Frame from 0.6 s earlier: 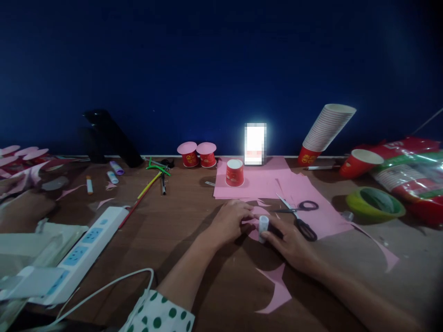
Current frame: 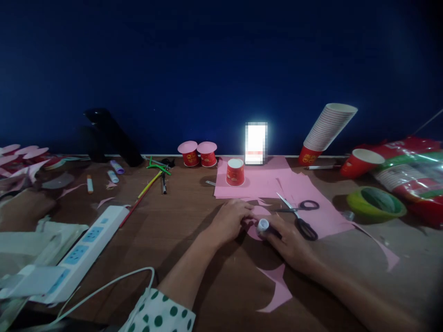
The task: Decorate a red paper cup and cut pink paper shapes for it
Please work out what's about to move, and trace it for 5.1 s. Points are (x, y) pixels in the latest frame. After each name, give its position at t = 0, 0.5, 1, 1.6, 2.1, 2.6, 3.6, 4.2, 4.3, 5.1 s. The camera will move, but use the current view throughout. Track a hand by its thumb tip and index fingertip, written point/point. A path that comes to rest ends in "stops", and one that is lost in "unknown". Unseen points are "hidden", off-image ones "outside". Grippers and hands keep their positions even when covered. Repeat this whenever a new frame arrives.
white glue stick: (263, 227) (267, 229) (266, 227) (269, 230) (265, 230) (266, 229) (327, 188) (324, 188) (323, 188) (330, 192)
left hand: (251, 220)/(258, 219) (254, 221)/(259, 219) (255, 221)/(260, 219) (252, 221)/(259, 220) (253, 220)/(258, 218) (252, 219)/(258, 220) (251, 215)/(259, 211) (250, 217)/(246, 206) (250, 218)/(248, 206) (249, 213)/(248, 212)
right hand: (264, 229)/(253, 217) (267, 233)/(257, 218) (265, 232)/(256, 219) (270, 232)/(261, 215) (266, 231)/(254, 216) (268, 233)/(257, 220) (329, 193)/(334, 197) (330, 192)/(331, 193) (325, 191)/(326, 188) (274, 225)/(262, 220)

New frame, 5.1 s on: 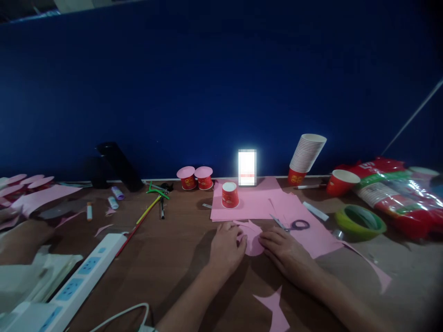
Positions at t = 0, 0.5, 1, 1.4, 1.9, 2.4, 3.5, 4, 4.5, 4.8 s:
pink paper circle: (252, 240) (253, 246) (256, 245) (261, 230) (264, 226) stops
left hand: (243, 236)/(242, 235) (246, 243)/(245, 233) (248, 239)/(248, 227) (255, 228)/(257, 227) (261, 229)/(260, 230) (264, 230)/(264, 231) (265, 233)/(263, 235) (267, 233)/(266, 232) stops
right hand: (266, 247)/(256, 243) (266, 249)/(261, 236) (269, 245)/(260, 226) (269, 233)/(267, 226) (273, 231)/(272, 232) (279, 226)/(282, 233) (274, 235)/(274, 234) (274, 232)/(271, 231) stops

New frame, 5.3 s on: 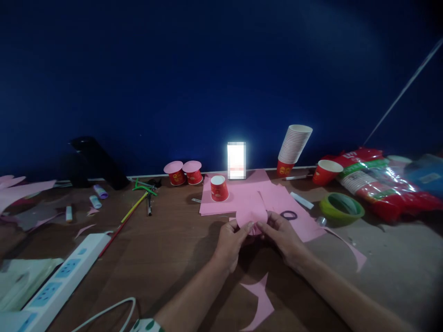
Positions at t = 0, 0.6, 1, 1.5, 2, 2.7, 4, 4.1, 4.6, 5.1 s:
pink paper circle: (251, 217) (251, 219) (254, 218) (251, 221) (247, 227) (248, 229) (256, 247) (256, 245) (253, 241) (247, 236)
left hand: (254, 222)/(255, 222) (255, 225)/(253, 219) (256, 226)/(253, 216) (253, 225)/(251, 213) (250, 226)/(243, 211) (250, 227)/(240, 210) (259, 237)/(251, 220) (259, 238)/(251, 219) (254, 233)/(253, 228) (246, 223)/(243, 230)
right hand: (258, 224)/(257, 219) (255, 228)/(253, 217) (259, 221)/(256, 214) (256, 231)/(250, 215) (257, 234)/(250, 217) (260, 224)/(257, 213) (257, 229)/(257, 218) (257, 229)/(258, 218) (272, 211)/(268, 206) (281, 222)/(285, 221)

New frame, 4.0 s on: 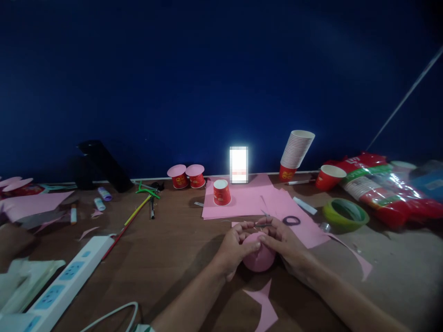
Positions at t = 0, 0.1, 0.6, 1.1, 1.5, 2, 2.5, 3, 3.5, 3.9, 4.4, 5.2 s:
pink paper circle: (259, 253) (260, 251) (256, 246) (250, 241) (251, 241) (260, 250) (262, 250) (263, 251) (262, 252) (262, 250) (254, 243) (249, 239)
left hand: (263, 243)/(254, 225) (263, 244)/(254, 224) (257, 239)/(256, 233) (249, 229)/(246, 235) (252, 230)/(253, 229) (262, 243)/(259, 233) (265, 248)/(262, 233) (266, 250)/(261, 229) (264, 245)/(262, 236) (262, 243)/(261, 245) (254, 235)/(255, 229) (250, 230)/(251, 225)
right hand: (260, 235)/(260, 224) (261, 234)/(261, 223) (275, 216)/(271, 211) (285, 227)/(288, 226) (276, 223)/(276, 226) (263, 229)/(267, 240) (261, 235)/(259, 242) (260, 240)/(258, 244) (261, 236)/(265, 245) (262, 233)/(268, 244) (287, 225)/(291, 224) (286, 223)/(286, 228)

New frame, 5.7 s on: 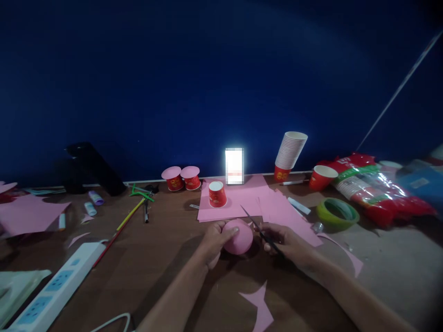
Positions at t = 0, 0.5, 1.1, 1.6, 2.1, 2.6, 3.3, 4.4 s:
black-handled scissors: (260, 232) (262, 226) (258, 225) (259, 230) (259, 235) (260, 240) (266, 234) (260, 247)
left hand: (239, 228)/(242, 223) (247, 236)/(248, 231) (243, 233)/(244, 229) (242, 229)/(243, 227) (243, 230)/(242, 230) (243, 233)/(243, 231) (240, 231)/(240, 228) (240, 233)/(239, 234)

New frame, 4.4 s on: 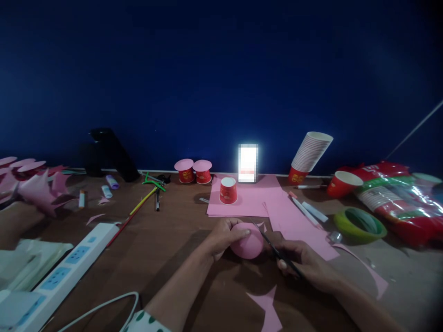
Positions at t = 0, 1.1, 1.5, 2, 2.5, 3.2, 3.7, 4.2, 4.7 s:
black-handled scissors: (273, 249) (274, 250) (275, 249) (274, 247) (280, 235) (276, 250) (275, 250) stops
right hand: (277, 263)/(265, 251) (276, 262)/(264, 251) (277, 262)/(265, 252) (277, 259)/(265, 251) (282, 250)/(269, 241) (280, 262)/(268, 251) (278, 262)/(267, 253) stops

